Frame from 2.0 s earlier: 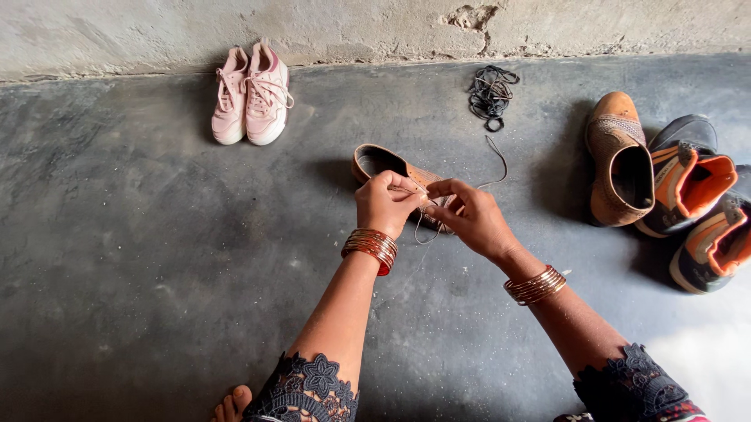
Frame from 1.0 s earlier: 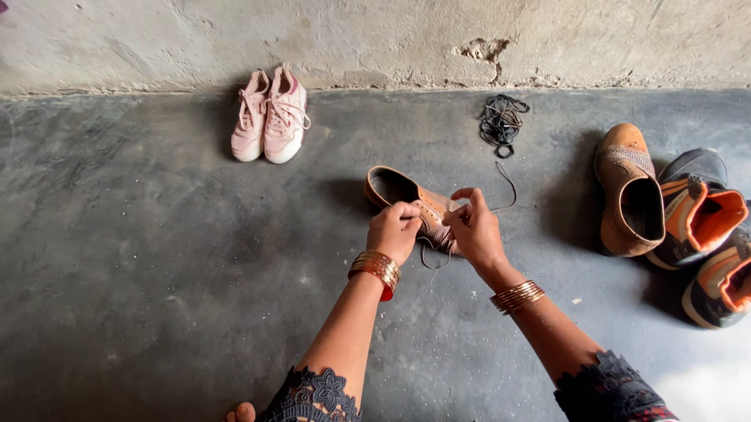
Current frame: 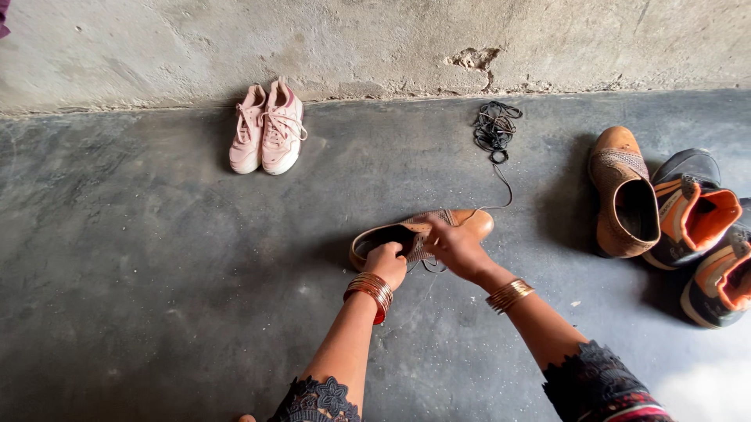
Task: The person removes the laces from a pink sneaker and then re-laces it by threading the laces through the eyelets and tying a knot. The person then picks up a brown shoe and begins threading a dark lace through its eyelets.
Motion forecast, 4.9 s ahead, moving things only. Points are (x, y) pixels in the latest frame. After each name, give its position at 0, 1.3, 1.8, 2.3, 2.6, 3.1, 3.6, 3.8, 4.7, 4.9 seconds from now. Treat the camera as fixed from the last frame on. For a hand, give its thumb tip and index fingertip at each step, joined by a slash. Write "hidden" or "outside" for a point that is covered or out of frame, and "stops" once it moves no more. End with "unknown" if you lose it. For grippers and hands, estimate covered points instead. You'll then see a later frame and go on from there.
thin dark shoelace: (444, 234) (449, 247) (448, 246) (447, 247) stops
left hand: (401, 254)/(400, 245) (424, 269)/(426, 249) (421, 270)/(433, 251) (422, 271)/(436, 252) (422, 272)/(437, 253) (422, 272)/(437, 254) (422, 274)/(437, 254) (422, 275)/(437, 255) (434, 268)/(426, 245) (429, 267)/(427, 248)
right hand: (429, 244)/(421, 226) (450, 248)/(452, 243) (450, 247)/(453, 243) (448, 247)/(451, 244) (448, 248)/(452, 245) (447, 247)/(450, 245) stops

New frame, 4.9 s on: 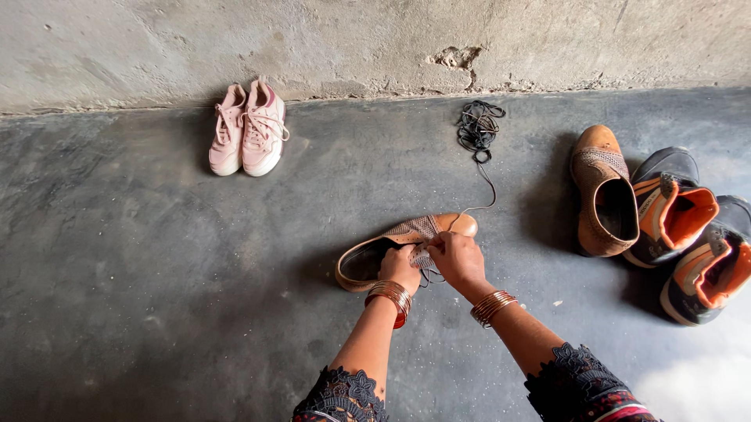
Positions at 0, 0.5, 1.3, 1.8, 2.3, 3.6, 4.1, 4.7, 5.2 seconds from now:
brown leather shoe: (406, 247) (409, 249) (411, 247) (411, 251) (409, 255) (413, 252) (409, 261) (400, 266) (402, 263)
thin dark shoelace: (431, 250) (432, 255) (431, 262) (428, 264) (428, 266) (438, 257) (441, 245) (453, 233) (425, 260)
left hand: (417, 265)/(415, 246) (415, 267)/(421, 247) (432, 287)/(425, 258) (409, 258)/(415, 256) (421, 259)/(421, 257) (418, 207)/(414, 204) (406, 247)/(410, 250) (379, 263)/(388, 259) (400, 261)/(400, 254)
right hand: (430, 248)/(434, 246) (432, 253)/(434, 252) (426, 250)/(433, 260) (429, 254)/(433, 262) (429, 257)/(428, 261) (421, 237)/(419, 232) (431, 230)/(430, 232) (505, 192)/(497, 198) (419, 259)/(418, 254)

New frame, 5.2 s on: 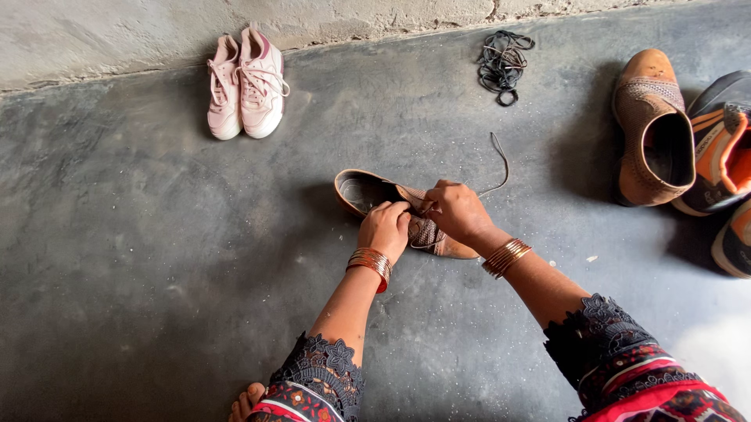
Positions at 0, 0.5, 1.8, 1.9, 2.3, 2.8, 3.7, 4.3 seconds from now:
thin dark shoelace: (435, 211) (453, 182) (430, 205) (427, 207) (422, 202) (450, 195) (448, 199) (470, 200)
left hand: (407, 213)/(407, 205) (395, 217)/(406, 203) (414, 226)/(408, 211) (416, 222)/(408, 209) (419, 216)/(411, 212) (411, 209)/(407, 211) (426, 231)/(423, 224) (416, 206)/(421, 194)
right hand: (428, 210)/(427, 205) (478, 164)/(479, 162) (428, 213)/(438, 209) (425, 208)/(440, 208) (419, 187)/(424, 210) (459, 167)/(452, 173) (432, 189)/(427, 206) (483, 169)/(470, 179)

